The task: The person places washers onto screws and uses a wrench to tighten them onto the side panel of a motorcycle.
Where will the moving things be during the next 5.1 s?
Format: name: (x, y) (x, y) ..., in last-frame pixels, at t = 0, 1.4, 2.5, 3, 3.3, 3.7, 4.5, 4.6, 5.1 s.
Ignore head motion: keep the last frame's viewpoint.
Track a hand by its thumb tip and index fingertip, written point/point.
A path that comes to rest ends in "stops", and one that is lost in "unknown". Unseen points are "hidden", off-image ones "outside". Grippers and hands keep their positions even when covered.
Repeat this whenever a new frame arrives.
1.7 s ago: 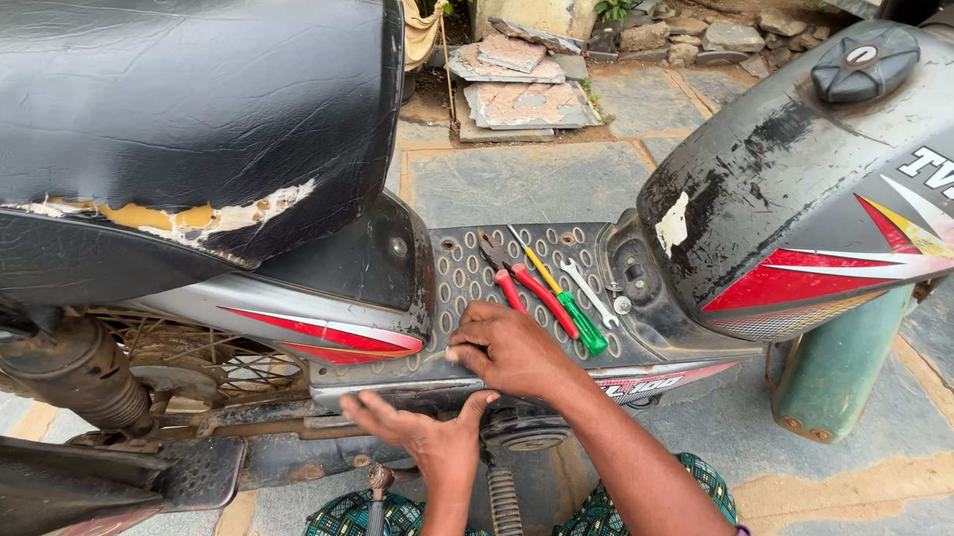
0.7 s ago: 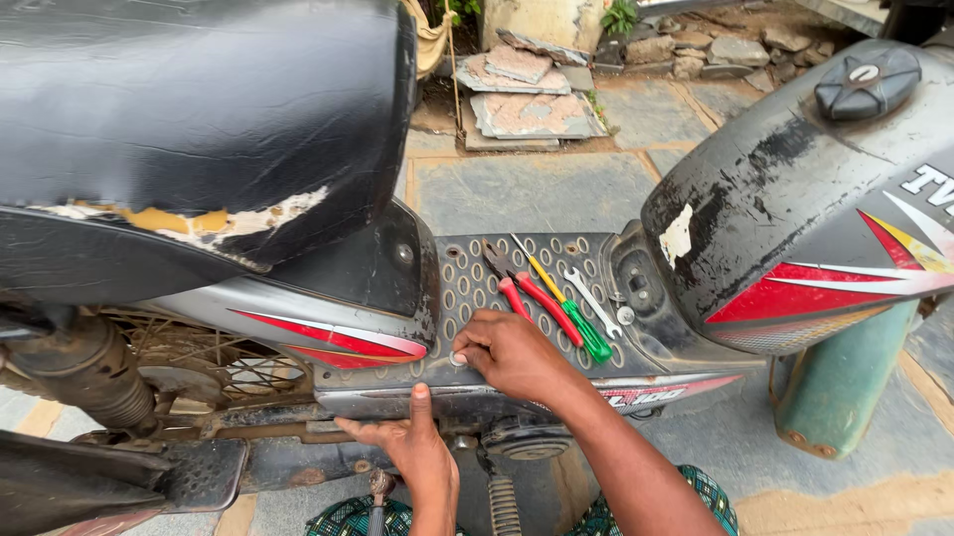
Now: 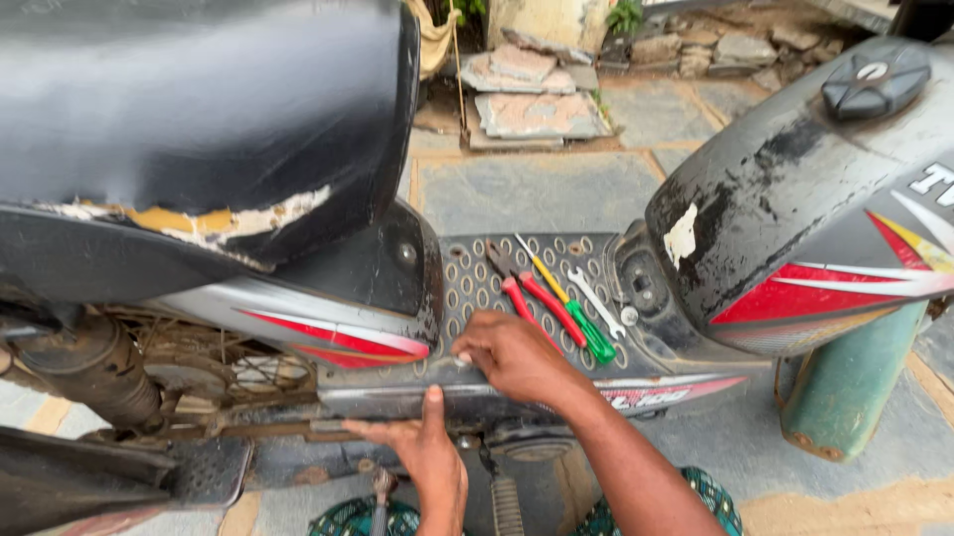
hex-head screw: (462, 359) (472, 342) (562, 395) (539, 415) (528, 404) (518, 387) (502, 391) (508, 386) (508, 405)
flat metal washer: (462, 362) hidden hidden hidden hidden hidden (498, 428) (500, 424) (504, 430)
left hand: (437, 392)/(350, 418) (479, 382)/(454, 356) (496, 461)/(482, 439) unknown
right hand: (466, 354)/(457, 351) (474, 340)/(459, 333) (573, 390)/(572, 377) (549, 409)/(548, 395) (538, 407)/(537, 391) (525, 383)/(526, 371) (513, 392)/(515, 378) (525, 383)/(523, 371) (522, 406)/(524, 393)

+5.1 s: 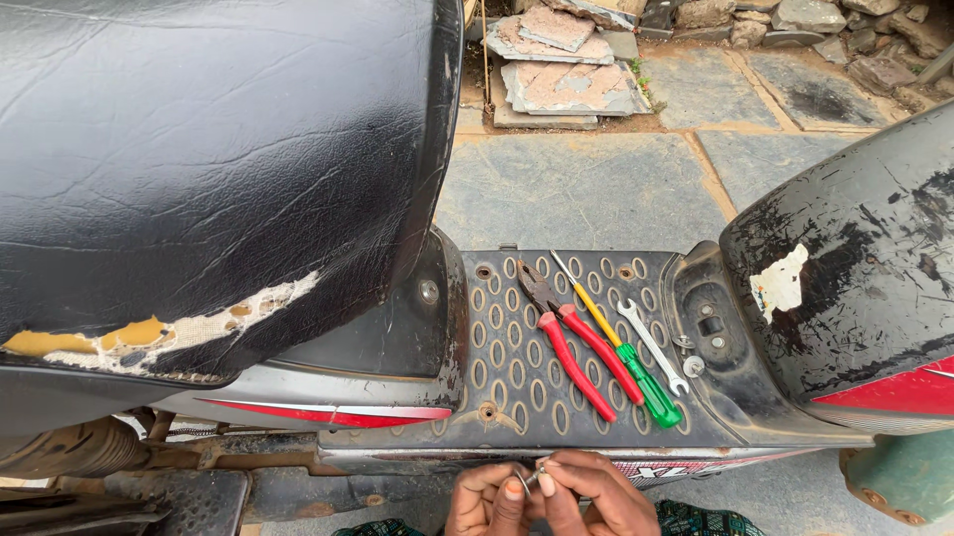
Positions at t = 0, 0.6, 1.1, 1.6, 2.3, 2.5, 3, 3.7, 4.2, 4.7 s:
hex-head screw: (534, 476) (524, 469) (518, 462) (490, 409) (490, 416) stops
flat metal washer: (522, 482) (522, 474) (518, 465) (490, 414) (490, 419) (491, 421) (486, 420) (485, 420) (484, 420) hidden
left hand: (511, 486)/(507, 469) (511, 486)/(517, 465) (511, 473)/(530, 464) (501, 466)/(489, 441) (526, 499)/(502, 485) (511, 467)/(478, 451) (355, 449)/(315, 444) (372, 439)/(307, 447) (380, 439)/(311, 452) (382, 437)/(308, 452)
right hand: (550, 478)/(554, 463) (522, 485)/(528, 471) (533, 464)/(522, 455) (499, 418)/(492, 400) (507, 422)/(487, 407) (506, 424)/(485, 413) (499, 419)/(483, 410) (498, 419)/(489, 411) (504, 421)/(483, 412) (485, 425)/(482, 408)

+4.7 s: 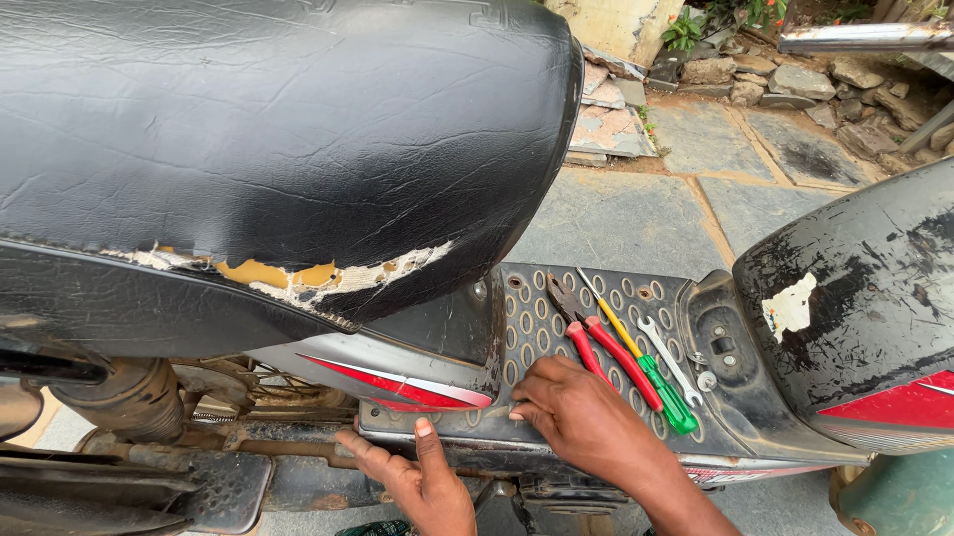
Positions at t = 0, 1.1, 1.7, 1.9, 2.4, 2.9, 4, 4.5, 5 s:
left hand: (416, 425)/(342, 437) (421, 421)/(345, 433) (424, 422)/(341, 436) (424, 425)/(342, 437) (425, 420)/(346, 428) (442, 432)/(337, 456) (555, 469)/(479, 404) (511, 439)/(501, 413) (525, 414)/(508, 414)
right hand: (519, 416)/(516, 401) (536, 411)/(513, 401) (516, 412)/(525, 406) (499, 416)/(526, 407) (525, 419)/(522, 410) (491, 426)/(528, 410) (517, 419)/(525, 408) (522, 414)/(533, 405) (614, 441)/(614, 437)

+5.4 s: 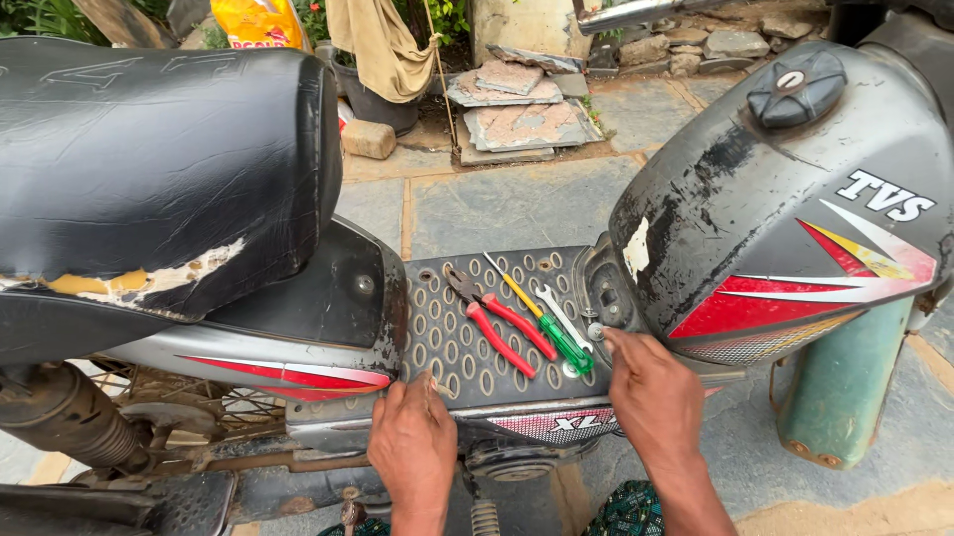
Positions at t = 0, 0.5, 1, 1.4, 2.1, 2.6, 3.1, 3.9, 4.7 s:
silver open-end wrench: (563, 317) (563, 317) (563, 317) (563, 317) (561, 316) (566, 264) (496, 360) (475, 359) (475, 357)
left hand: (432, 394)/(425, 373) (428, 390)/(421, 388) (429, 391)/(422, 392) (426, 397)/(421, 388) (420, 402)/(419, 391) (413, 416)/(414, 396) (416, 431)/(416, 397) (420, 432)/(419, 398) (422, 436)/(420, 399)
right hand: (617, 349)/(608, 331) (593, 367)/(591, 354) (576, 375)/(574, 367) (564, 370)/(574, 362) (562, 315)/(553, 291) (560, 278)/(564, 268) (512, 347)/(529, 328) (494, 338)/(507, 323) (488, 342)/(504, 316)

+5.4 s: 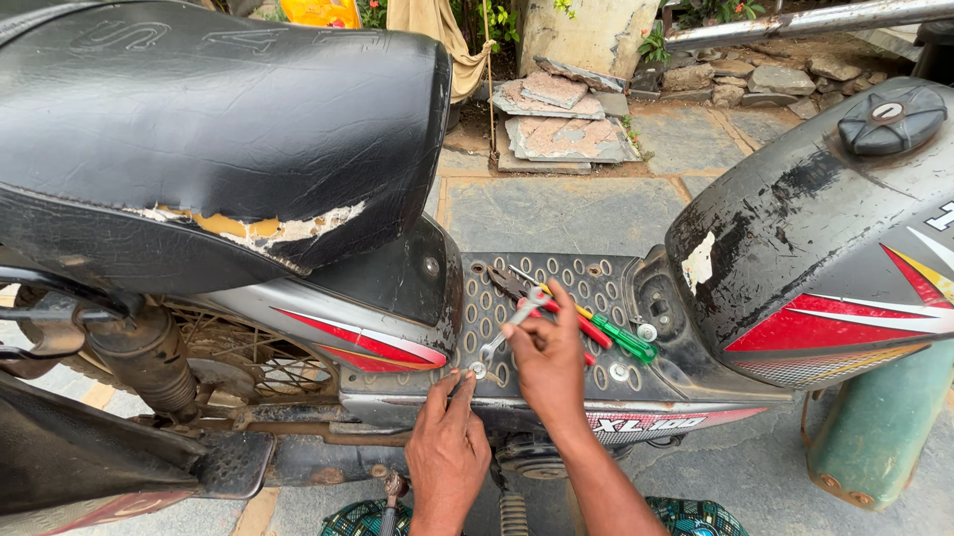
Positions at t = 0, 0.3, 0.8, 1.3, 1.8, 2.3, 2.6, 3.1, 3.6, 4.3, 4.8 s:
silver open-end wrench: (513, 323) (514, 329) (511, 363) (503, 361) (500, 367) (497, 387) (521, 378) (537, 356) (510, 358) (509, 363) (511, 379)
right hand: (509, 330)/(545, 289) (533, 353)/(510, 328) (529, 373)/(505, 360) (529, 369)/(500, 357) (531, 379)/(500, 362) (514, 428)/(499, 393) (544, 394)/(523, 369) (555, 366)/(531, 347) (535, 367)/(508, 350) (524, 372)/(511, 346) (518, 417)/(531, 377)

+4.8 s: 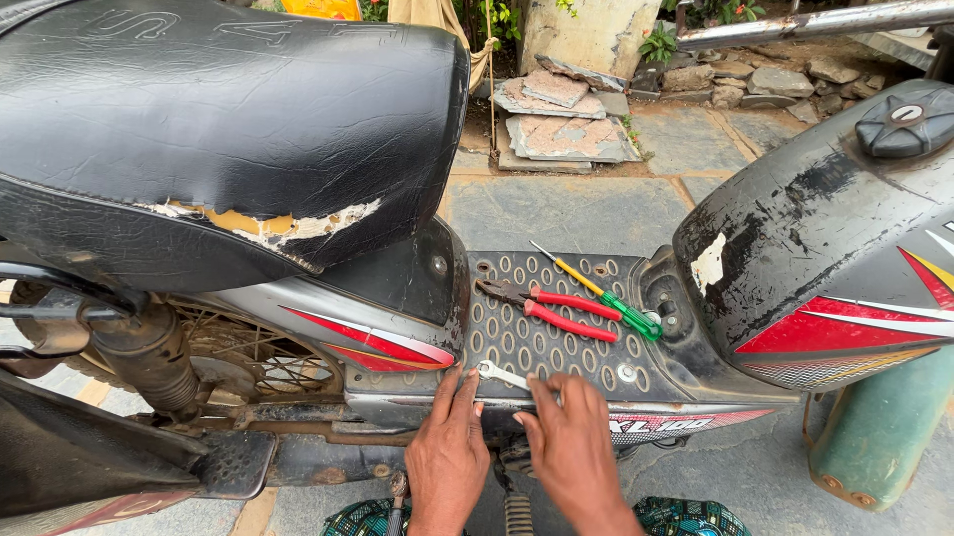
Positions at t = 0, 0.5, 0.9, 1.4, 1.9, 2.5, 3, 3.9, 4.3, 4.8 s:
silver open-end wrench: (514, 380) (495, 400) (531, 392) (534, 368) (521, 361) (513, 379) (494, 396) (498, 397) (534, 370) (530, 362)
right hand: (522, 418)/(535, 378) (493, 445)/(494, 416) (563, 417)/(545, 383) (551, 375)/(545, 359) (537, 371)/(534, 354) (531, 397)/(523, 376) (498, 441)/(503, 400) (504, 436)/(510, 404) (564, 386)/(554, 365) (561, 366)/(549, 351)

